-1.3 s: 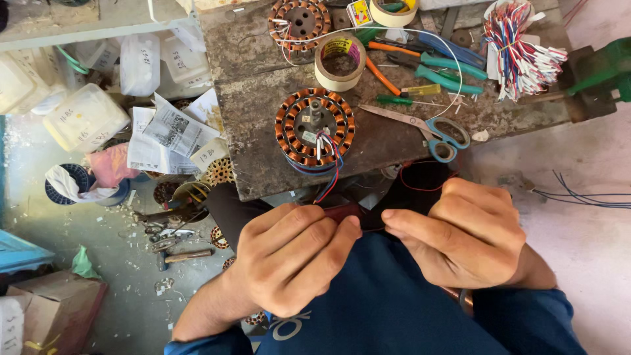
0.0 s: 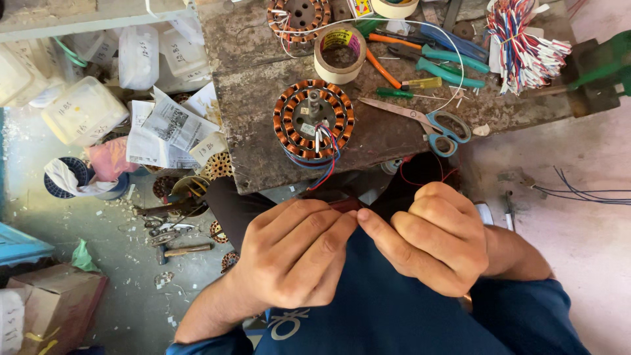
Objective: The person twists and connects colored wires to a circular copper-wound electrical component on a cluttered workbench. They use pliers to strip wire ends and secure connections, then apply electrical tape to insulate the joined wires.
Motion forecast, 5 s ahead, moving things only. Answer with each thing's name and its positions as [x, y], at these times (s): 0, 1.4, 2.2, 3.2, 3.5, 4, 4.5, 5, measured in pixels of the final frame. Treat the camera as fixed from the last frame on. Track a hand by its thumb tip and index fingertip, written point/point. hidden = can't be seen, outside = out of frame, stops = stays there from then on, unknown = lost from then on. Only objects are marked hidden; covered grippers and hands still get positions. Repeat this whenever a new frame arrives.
thin copper wire strand: [357, 213] [363, 210] [385, 187] [382, 210] [379, 197] [393, 199] [380, 183] [382, 173]
left hand: [343, 230]/[350, 217] [311, 222]/[317, 210] [266, 176]/[272, 165] [339, 210]/[331, 196] [328, 200]/[319, 191] [379, 220]/[373, 191] [342, 179]/[338, 170] [318, 176]/[320, 159]
right hand: [369, 216]/[369, 213] [401, 204]/[414, 196] [447, 208]/[455, 209] [421, 220]/[435, 221] [434, 210]/[444, 213] [410, 209]/[415, 207] [429, 203]/[430, 207] [454, 197]/[447, 190]

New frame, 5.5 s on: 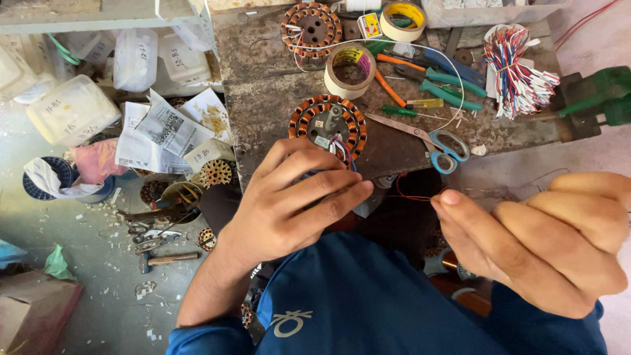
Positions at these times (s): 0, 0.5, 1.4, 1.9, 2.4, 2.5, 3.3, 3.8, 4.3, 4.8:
round copper-wound stator: [327, 128] [327, 128] [340, 131] [340, 131] [339, 132] [338, 132] [338, 131] [344, 135] [344, 140] [339, 140]
thin copper wire strand: [406, 196] [409, 137] [399, 112] [363, 108] [349, 108] [351, 110] [353, 108] [371, 101] [362, 109] [358, 110]
left hand: [354, 209]/[370, 184] [320, 221]/[298, 107] [360, 178]/[320, 112] [360, 177]/[320, 114] [358, 178]/[323, 119] [357, 179]/[324, 121] [340, 153]/[327, 104] [366, 116]/[364, 104] [361, 111]/[358, 102] [359, 111]/[354, 104]
right hand: [453, 210]/[449, 202] [490, 169]/[484, 142] [458, 103]/[442, 88] [398, 112]/[387, 103] [376, 100]/[362, 95] [383, 110]/[362, 105] [383, 113]/[358, 107] [384, 111]/[391, 100] [352, 141]/[350, 109] [355, 140]/[354, 122]

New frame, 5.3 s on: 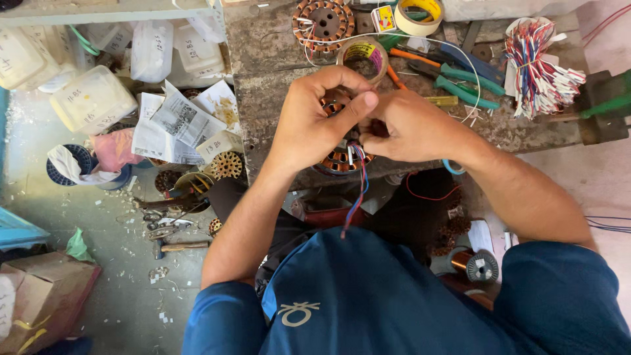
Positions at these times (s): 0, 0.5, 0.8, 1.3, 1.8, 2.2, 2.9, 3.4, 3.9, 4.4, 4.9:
thin copper wire strand: [373, 103] [361, 107] [365, 109] [356, 107] [332, 114] hidden hidden hidden hidden hidden hidden
bunch of red, blue and black lead wires: [360, 195] [360, 195] [360, 195] [360, 195] [360, 195] [366, 185] [366, 170] [367, 170] [368, 169] [373, 170] [379, 173]
left hand: [373, 99]/[369, 93] [360, 101]/[362, 97] [364, 103]/[360, 99] [352, 99]/[356, 101] [321, 114]/[311, 116] [352, 223]/[362, 211] [361, 181]/[353, 176] [359, 182]/[349, 175] [358, 181]/[348, 175] [363, 182]/[355, 176] [371, 186]/[373, 179]
right hand: [368, 144]/[374, 136] [364, 145]/[356, 128] [371, 149]/[352, 139] [408, 168]/[371, 138] [410, 136]/[406, 133] [384, 141]/[378, 137] [370, 162]/[369, 157] [373, 162]/[372, 156] [379, 164]/[376, 158] [372, 193]/[371, 165] [384, 178]/[390, 172]

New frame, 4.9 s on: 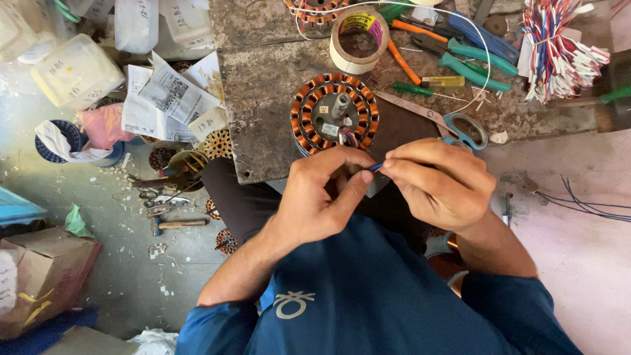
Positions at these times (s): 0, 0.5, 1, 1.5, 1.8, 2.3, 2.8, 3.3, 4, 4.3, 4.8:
thin copper wire strand: hidden [379, 167] [380, 181] [373, 180] stops
bunch of red, blue and black lead wires: [375, 168] [351, 142] stops
left hand: [368, 174]/[370, 167] [369, 166]/[381, 169] [377, 180]/[375, 181] [368, 185]/[366, 179] stops
right hand: [382, 167]/[389, 162] [388, 176]/[386, 172] [386, 185]/[387, 181] [379, 174]/[388, 170] [382, 177]/[377, 180] [374, 182]/[383, 175] [380, 180]/[385, 174] [376, 189]/[379, 175] [379, 183]/[387, 174] [379, 180]/[376, 184] [379, 174]/[378, 178]

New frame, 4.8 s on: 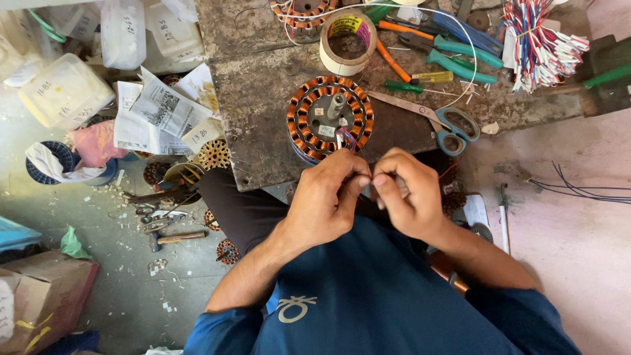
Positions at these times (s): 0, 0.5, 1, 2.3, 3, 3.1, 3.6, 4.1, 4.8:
thin copper wire strand: [372, 177] [373, 177] [372, 178] [364, 160] [364, 153] [372, 151] [376, 142] [377, 140] [321, 69]
bunch of red, blue and black lead wires: [349, 141] [351, 143] [351, 143] [351, 145] [352, 145] [354, 146] [378, 161] [382, 158] [361, 147]
left hand: [365, 180]/[365, 176] [364, 178]/[363, 175] [363, 178]/[363, 175] [366, 176]/[364, 171] [371, 171]/[369, 162] [374, 175]/[375, 162] [367, 169]/[368, 161] [369, 168]/[367, 162] [282, 12]/[305, 66]
right hand: [377, 174]/[377, 178] [374, 174]/[385, 170] [378, 183]/[376, 186] [379, 172]/[383, 168] [381, 168]/[380, 165] [386, 156]/[390, 155] [385, 163]/[379, 155] [391, 159]/[384, 157] [378, 136]/[367, 127]

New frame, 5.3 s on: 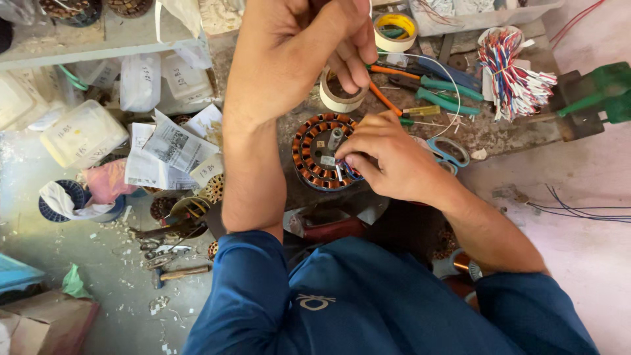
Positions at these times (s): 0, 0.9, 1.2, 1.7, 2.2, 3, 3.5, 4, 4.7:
thin copper wire strand: [353, 84] [340, 86] [340, 88] [333, 86] [334, 77] hidden hidden hidden hidden
left hand: outside/[364, 20] [325, 2]/[349, 33] [336, 2]/[360, 33] outside/[341, 30] outside/[322, 16] outside/[280, 25] outside/[294, 19] outside/[309, 14] [293, 21]/[339, 65]
right hand: [348, 162]/[342, 158] [359, 171]/[356, 157] [364, 149]/[361, 143] [358, 161]/[353, 153] [360, 163]/[347, 147] [357, 163]/[352, 151] [358, 165]/[348, 150] [357, 166]/[351, 154] [363, 169]/[351, 156]

